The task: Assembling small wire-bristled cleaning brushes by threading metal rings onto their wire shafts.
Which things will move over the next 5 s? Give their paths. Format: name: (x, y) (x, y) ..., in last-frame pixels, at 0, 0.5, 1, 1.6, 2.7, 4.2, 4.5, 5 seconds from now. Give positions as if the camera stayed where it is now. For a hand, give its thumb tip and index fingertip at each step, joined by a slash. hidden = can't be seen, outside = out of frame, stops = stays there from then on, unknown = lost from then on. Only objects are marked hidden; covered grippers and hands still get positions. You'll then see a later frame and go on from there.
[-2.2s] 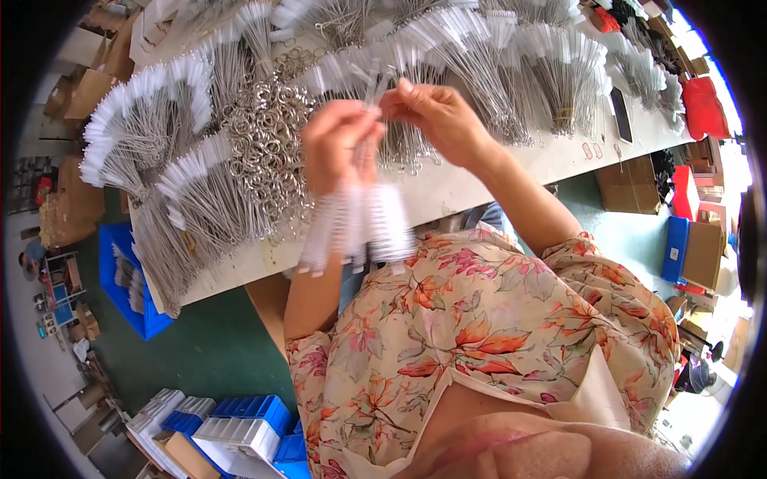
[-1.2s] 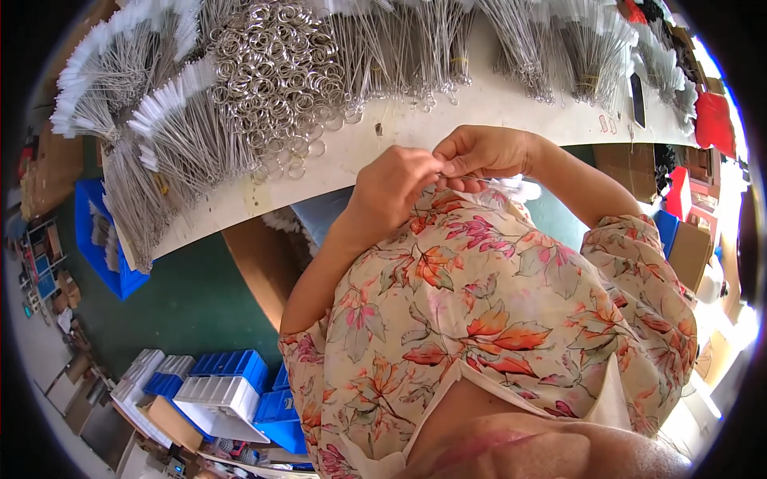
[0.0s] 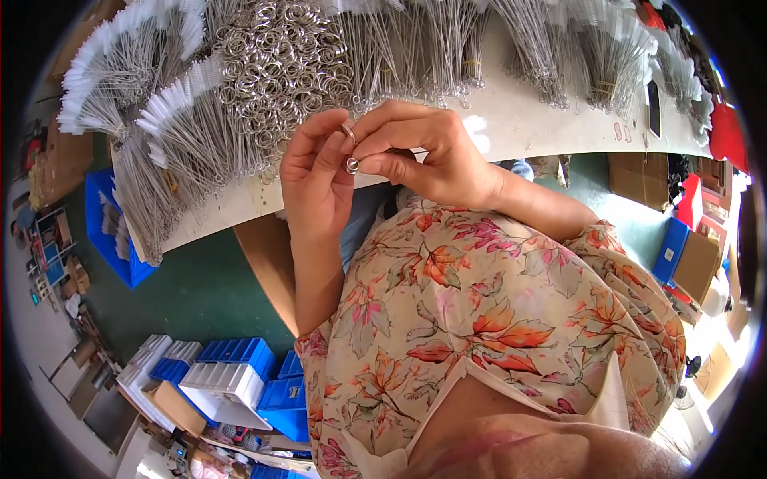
bunch of white-bristled wire brushes: (425, 146) (454, 125) (378, 137) (366, 155) (433, 126) (453, 125) stops
metal ring: (348, 133) (339, 153) (327, 150) (335, 151) (332, 143) (392, 150) stops
left hand: (332, 137)/(335, 114) (331, 154)/(330, 129) (325, 163)/(302, 132) (327, 167)/(318, 129) (325, 148)/(325, 123) (140, 190)/(137, 194) (156, 129)/(153, 140) (156, 134)/(156, 135)
right hand: (368, 170)/(361, 156) (369, 173)/(361, 162) (353, 134)/(346, 137) (349, 155)/(345, 152) (365, 149)/(349, 140) outside (538, 18)/(541, 14) (618, 13)/(611, 14)

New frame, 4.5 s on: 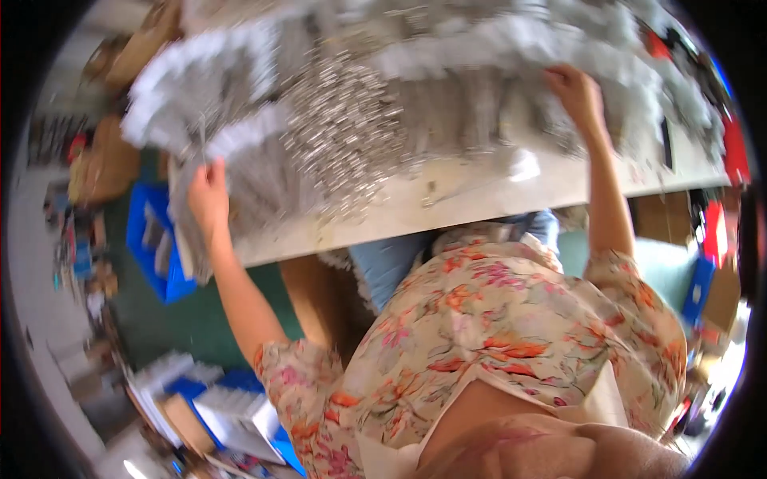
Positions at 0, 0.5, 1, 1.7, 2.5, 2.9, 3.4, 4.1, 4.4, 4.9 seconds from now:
bunch of white-bristled wire brushes: (485, 180) (485, 180) (485, 180) (485, 180) (485, 180) (485, 180) (467, 178) (439, 189) (440, 193) (434, 175)
metal ring: (427, 202) (427, 202) (427, 202) (427, 202) (427, 202) (418, 198) (409, 193) (407, 190) (410, 196) (418, 157)
bunch of white-bristled wire brushes: hidden hidden (665, 104) (529, 61) (484, 168) (500, 215) (540, 196) (473, 210) (473, 213) (449, 167)
left hand: (214, 165)/(210, 173) (213, 169)/(212, 170) (238, 128)/(246, 121) (463, 99)/(466, 73) (449, 165)/(391, 81) (453, 215)/(447, 190) (411, 195)/(404, 195) (402, 191)/(409, 171) (401, 196)/(410, 172) (414, 167)/(410, 133)
right hand: (545, 74)/(548, 69) (610, 56)/(605, 58) (654, 104)/(659, 104) (521, 58)/(495, 58) (443, 157)/(436, 163) (454, 194)/(453, 209) (493, 200)/(487, 194) (433, 197)/(429, 205) (437, 198)/(433, 211) (438, 156)/(426, 157)

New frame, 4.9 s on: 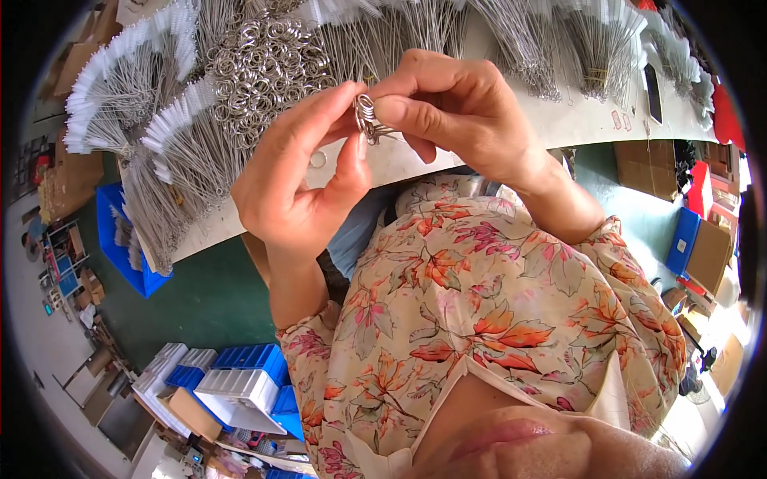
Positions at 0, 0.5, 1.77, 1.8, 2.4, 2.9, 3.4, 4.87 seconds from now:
bunch of white-bristled wire brushes: (386, 132) (376, 133) (337, 170) (333, 172) (260, 285) (295, 225) hidden hidden
metal ring: (362, 113) (347, 108) (286, 182) (279, 187) (238, 286) hidden hidden hidden
bunch of white-bristled wire brushes: (401, 126) (383, 126) (325, 187) (320, 190) (255, 297) (293, 227) hidden hidden
left hand: (356, 129)/(343, 87) (333, 125)/(324, 80) (273, 158)/(277, 132) (266, 160)/(272, 137) (226, 268)/(235, 259) (318, 202)/(315, 201) (102, 271)/(99, 260) (137, 23)/(136, 31)
right hand: (384, 113)/(370, 115) (371, 103)/(359, 97) (319, 156)/(319, 153) (315, 160)/(314, 156) (321, 198)/(320, 191) (369, 179)/(368, 174) (352, 207)/(348, 200) unknown

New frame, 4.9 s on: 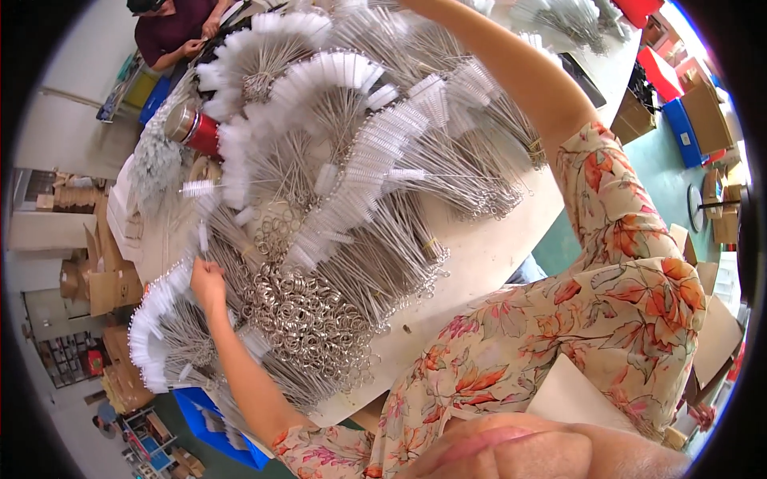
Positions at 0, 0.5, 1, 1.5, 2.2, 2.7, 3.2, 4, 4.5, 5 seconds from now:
bunch of white-bristled wire brushes: hidden hidden (356, 32) (362, 29) (320, 302) (332, 347) (459, 202) (459, 208) (392, 319) (400, 293)
metal ring: hidden hidden hidden hidden hidden hidden hidden (368, 301) (373, 322) (381, 343)
left hand: (210, 262)/(212, 266) (218, 268)/(215, 272) (184, 286)/(186, 283) (245, 331)/(256, 321) (309, 302)/(315, 295) (342, 310)/(343, 306) (428, 294)/(423, 287) (376, 307)/(369, 305) (363, 329)/(370, 323) (377, 348)/(370, 332)
right hand: outside (420, 22)/(423, 20) (373, 45)/(374, 40) (377, 42)/(382, 39) (330, 290)/(331, 291) (369, 280)/(353, 269) (432, 229)/(434, 227) (434, 261)/(436, 258) (383, 330)/(381, 332) (407, 337)/(396, 340)

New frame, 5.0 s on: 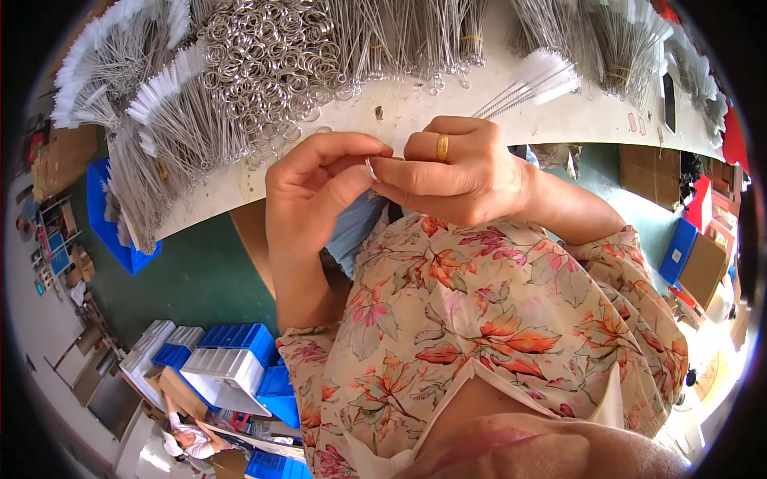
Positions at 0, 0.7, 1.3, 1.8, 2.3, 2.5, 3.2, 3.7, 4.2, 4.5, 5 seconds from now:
bunch of white-bristled wire brushes: (485, 113) (392, 142) (390, 152) (387, 156) (387, 153) (443, 113) (479, 113) stops
metal ring: (370, 169) (341, 147) (334, 146) (340, 153) (328, 144) (365, 126) (406, 128) stops
left hand: (365, 174)/(369, 140) (338, 163)/(299, 114) (331, 160)/(313, 114) (336, 167)/(318, 124) (327, 158)/(303, 117) (318, 144)/(298, 108) (139, 177)/(137, 181) (128, 182)/(127, 184) (160, 121)/(160, 131) (158, 133)/(161, 145) (159, 107)/(162, 91)
right hand: (412, 185)/(400, 180) (361, 148)/(345, 141) (362, 163)/(355, 153) (356, 150)/(352, 145) (360, 157)/(356, 154) (390, 125)/(388, 120) (431, 125)/(427, 118) (425, 3)/outside outside outside outside

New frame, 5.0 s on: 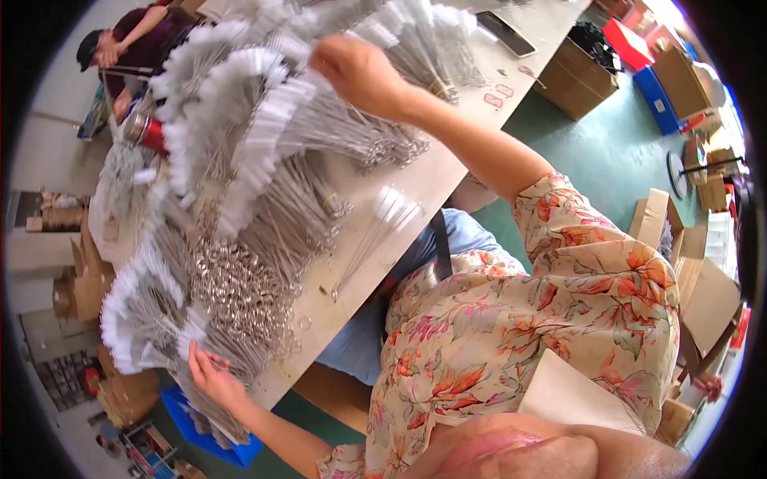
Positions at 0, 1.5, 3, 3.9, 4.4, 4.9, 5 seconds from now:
bunch of white-bristled wire brushes: (372, 239) (372, 239) (369, 234) (341, 316) (343, 324) (297, 314) (311, 312)
metal ring: (336, 293) hidden (319, 290) (311, 329) (313, 331) (270, 321) (269, 324)
bunch of white-bristled wire brushes: (302, 57) (332, 278) (382, 239) (365, 311) (368, 316) (290, 316) (300, 319)
left hand: (196, 350)/(191, 339) (330, 288)/(311, 285) (317, 293)/(316, 293) (305, 331)/(294, 317) (311, 336)/(296, 323) (275, 329)/(245, 316) (269, 332)/(242, 316)
right hand: (327, 68)/(329, 65) (288, 236)/(282, 252) (349, 280)/(347, 276) (339, 322)/(349, 324) (337, 329)/(350, 332) (269, 321)/(271, 318) (272, 322)/(272, 318)

